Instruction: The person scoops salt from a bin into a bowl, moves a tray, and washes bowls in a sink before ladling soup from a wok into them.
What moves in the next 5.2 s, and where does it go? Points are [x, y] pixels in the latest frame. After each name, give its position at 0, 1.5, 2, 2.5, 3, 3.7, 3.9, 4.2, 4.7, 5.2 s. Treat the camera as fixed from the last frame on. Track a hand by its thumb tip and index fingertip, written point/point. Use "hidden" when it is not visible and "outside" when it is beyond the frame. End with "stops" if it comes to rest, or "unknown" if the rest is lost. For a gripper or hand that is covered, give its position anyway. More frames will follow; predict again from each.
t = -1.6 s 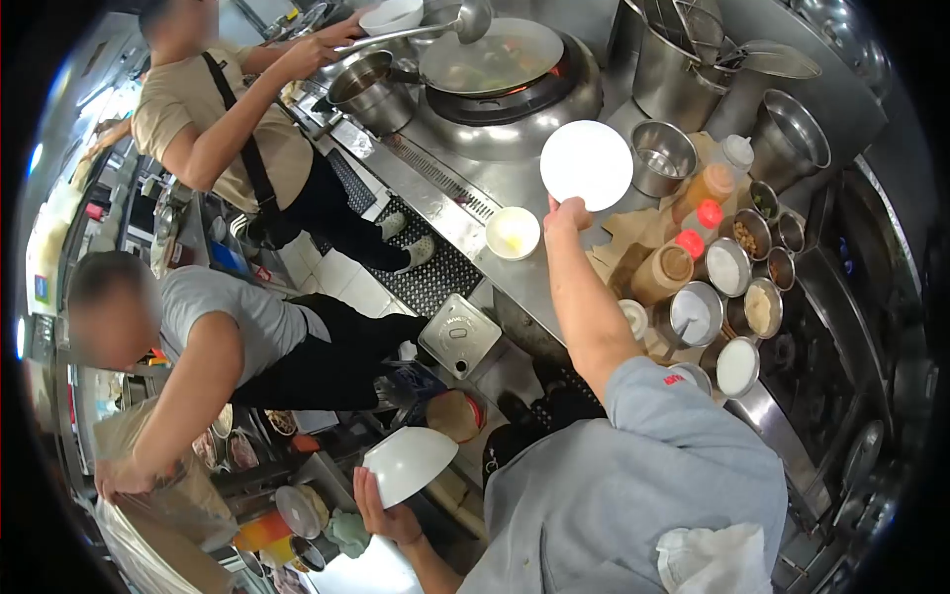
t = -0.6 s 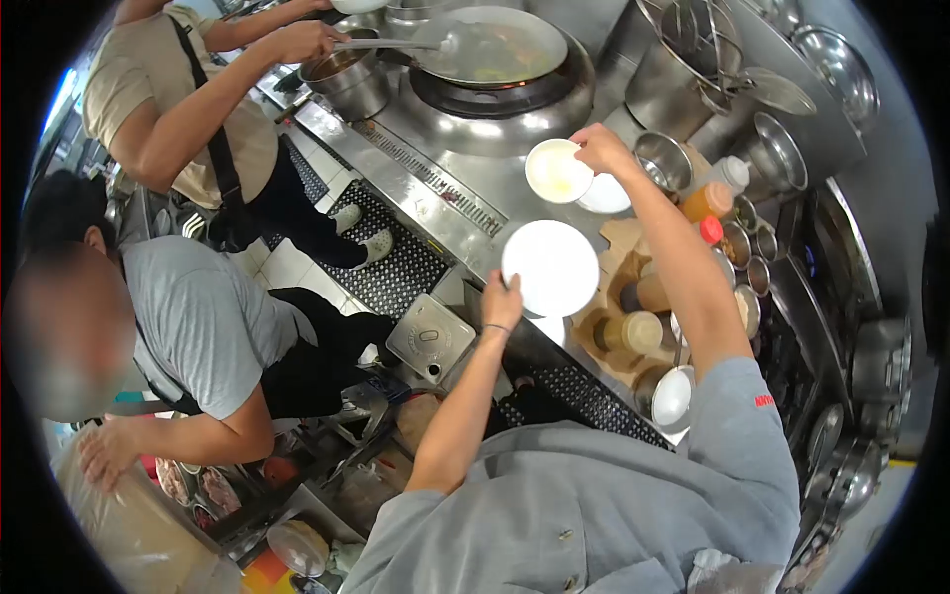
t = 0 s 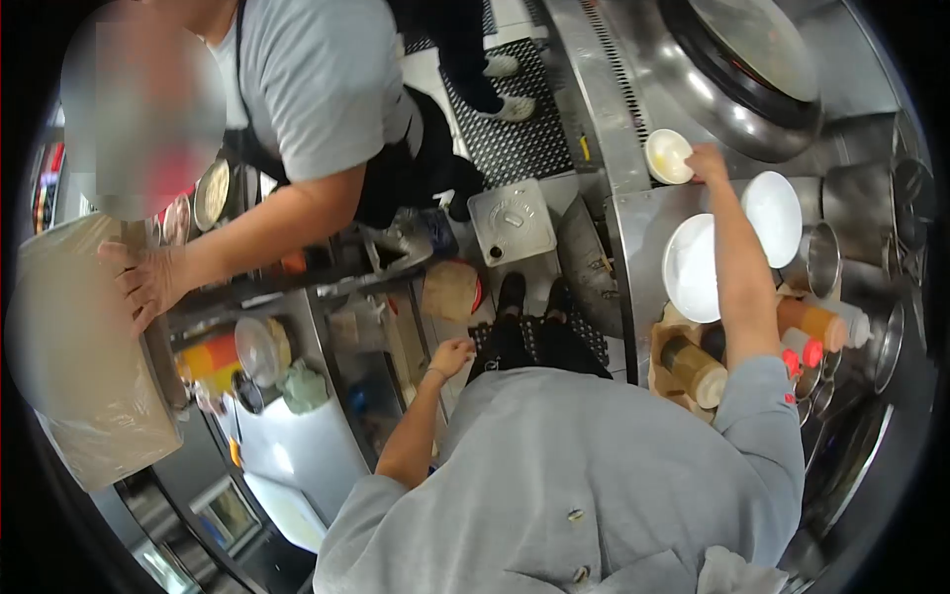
left hand: [469, 340]/[475, 346] [513, 294]/[506, 279] [549, 221]/[524, 175] [530, 166]/[518, 158] [536, 155]/[526, 152] [533, 157]/[523, 154] [535, 158]/[525, 155] [537, 162]/[528, 159] stops
right hand: [688, 158]/[685, 155] [576, 299]/[577, 273] [543, 264]/[544, 244] [493, 265]/[527, 214] [495, 253]/[537, 202] [493, 255]/[536, 203] stops

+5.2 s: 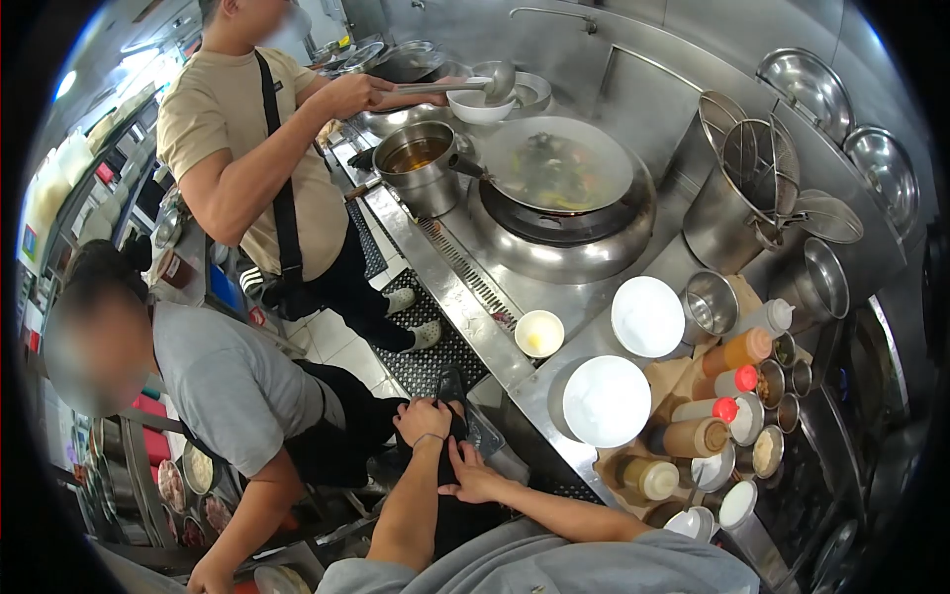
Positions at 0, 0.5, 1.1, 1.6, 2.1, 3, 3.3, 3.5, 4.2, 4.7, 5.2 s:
large white bowl: [606, 401] [606, 401] [606, 401] [606, 401] [606, 401] [606, 401] [604, 402] [573, 391] [475, 348] [464, 350] [461, 349]
long steel ladle with wooden handle: [438, 86] [438, 86] [438, 86] [438, 86] [438, 86] [583, 218] [589, 184] [584, 162] [572, 136] [554, 126] [571, 131]
left hand: [438, 405]/[431, 402] [440, 406]/[433, 404] [438, 406]/[433, 404] [434, 402]/[428, 404] [437, 405]/[431, 403] [530, 407]/[522, 398] [570, 416]/[566, 397] [536, 408]/[533, 381] [446, 375]/[442, 355] [437, 376]/[435, 356] [434, 374]/[432, 353]
right hand: [438, 490]/[454, 439] [441, 474]/[450, 442] [477, 222]/[465, 224] [431, 401]/[423, 396] [521, 211]/[494, 222] [583, 238]/[589, 233] [616, 240]/[618, 230] [609, 227]/[612, 208] [624, 203]/[628, 179] [619, 199]/[621, 199] [640, 207]/[634, 187]

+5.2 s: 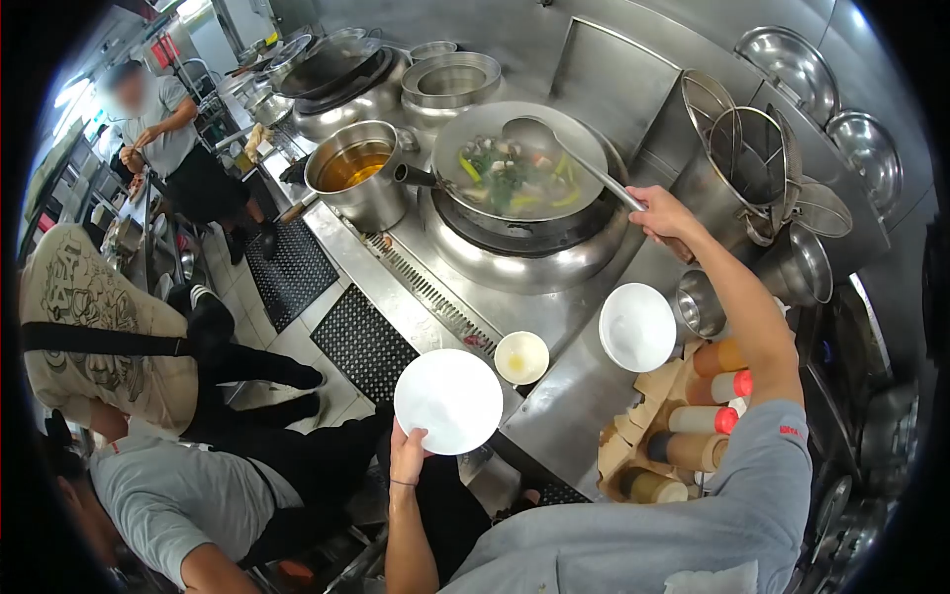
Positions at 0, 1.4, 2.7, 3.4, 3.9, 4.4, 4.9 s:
large white bowl: [447, 401] [461, 396] [526, 312] [540, 353] [561, 380] [581, 394] [579, 395]
long steel ladle with wooden handle: [597, 174] [654, 178] [687, 410] [703, 408] [704, 283] [596, 225] [567, 203]
left hand: [422, 432]/[413, 405] [434, 418]/[424, 394] [487, 309]/[485, 299] [485, 360]/[496, 342] [512, 384]/[518, 372] [543, 397]/[541, 384] [442, 443]/[426, 427]
right hand: [633, 218]/[622, 192] [690, 182]/[676, 195] [733, 428]/[706, 406] [753, 478]/[747, 424] [734, 352]/[720, 301] [632, 272]/[619, 230] [591, 240]/[580, 234]

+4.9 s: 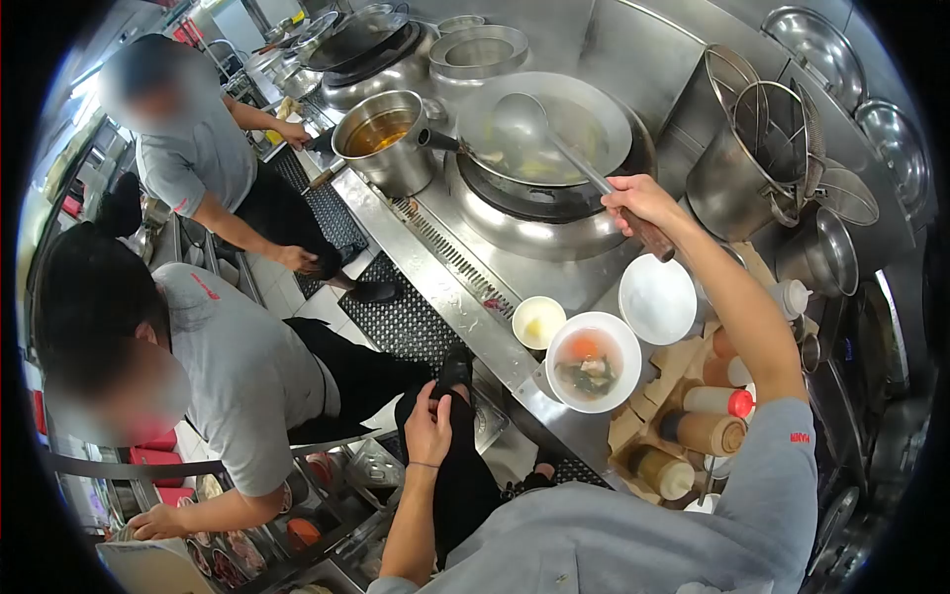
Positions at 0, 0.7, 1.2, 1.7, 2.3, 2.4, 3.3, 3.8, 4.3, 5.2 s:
long steel ladle with wooden handle: [580, 163] [573, 164] [578, 150] [567, 158] [592, 135] [608, 136] [806, 389] [731, 485] [704, 475] [745, 399]
left hand: [451, 399]/[437, 383] [445, 397]/[439, 392] [444, 396]/[437, 392] [444, 397]/[439, 395] [443, 396]/[439, 396] [445, 396]/[441, 395] [475, 411]/[468, 412] [484, 422]/[475, 420] [476, 424]/[468, 424] [475, 422]/[467, 420]
right hand: [606, 202]/[597, 196] [597, 183]/[604, 186] [601, 179]/[602, 180] [590, 170]/[596, 173] [626, 133]/[625, 146] [644, 132]/[638, 148] [860, 431]/[820, 422] [778, 532]/[751, 507] [728, 527]/[720, 491] [764, 504]/[773, 450]

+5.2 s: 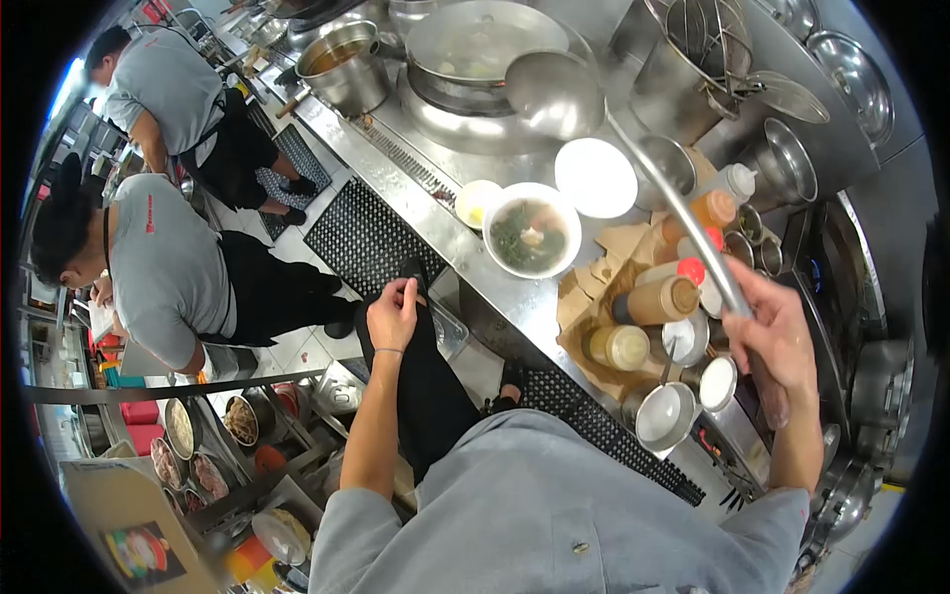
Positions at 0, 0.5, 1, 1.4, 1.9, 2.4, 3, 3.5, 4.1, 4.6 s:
long steel ladle with wooden handle: [668, 196] [568, 53] [550, 44] [538, 42] [526, 39] [515, 37] [509, 32] [488, 44] [523, 42] [491, 51]
left hand: [413, 282]/[407, 286] [400, 271]/[397, 276] [386, 260]/[384, 265] [388, 257]/[384, 263] [390, 254]/[387, 259] [389, 254]/[386, 261] [390, 263]/[388, 270] [387, 266]/[385, 273] stops
right hand: [728, 325]/[721, 264] [595, 90]/[585, 68] [569, 76]/[568, 71] [545, 71]/[547, 74] [531, 61]/[535, 64] [528, 67]/[528, 68] [509, 58]/[512, 61] [494, 58]/[495, 63] [536, 72]/[542, 74] [489, 54]/[495, 57]

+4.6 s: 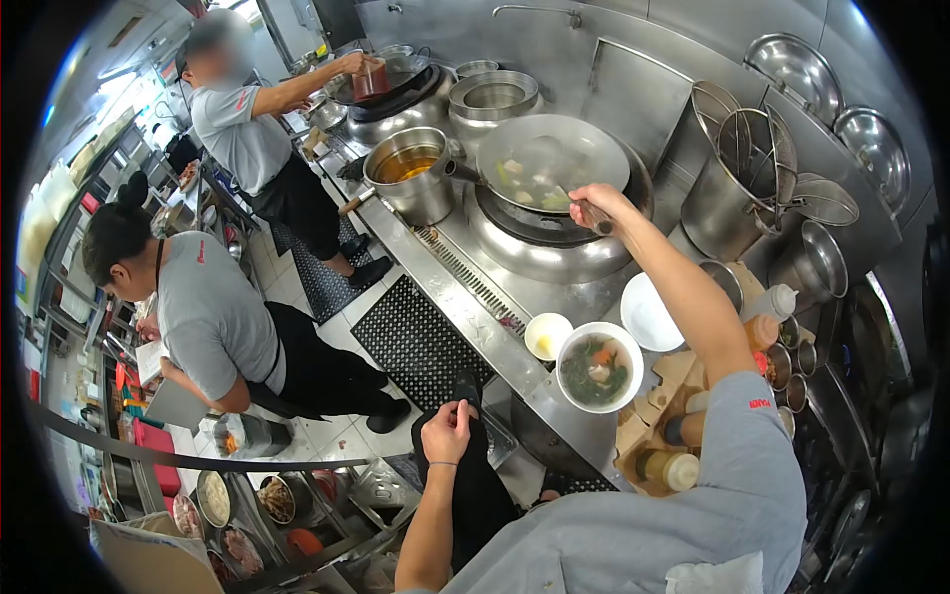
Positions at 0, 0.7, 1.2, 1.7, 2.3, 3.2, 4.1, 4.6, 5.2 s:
long steel ladle with wooden handle: [572, 192] [581, 176] [564, 181] [553, 173] [591, 177] [757, 298] [741, 400] [737, 403] [739, 373]
left hand: [464, 403]/[459, 408] [464, 403]/[462, 407] [467, 408]/[462, 412] [467, 406]/[463, 411] [470, 404]/[465, 409] [491, 408]/[483, 412] [492, 420]/[483, 422] stops
right hand: [570, 195]/[575, 198] [595, 161]/[598, 168] [559, 181]/[562, 181] [548, 166]/[553, 168] [601, 163]/[602, 171] [806, 310]/[776, 318] [767, 414]/[765, 420] [748, 427]/[749, 432] [755, 430]/[753, 405]

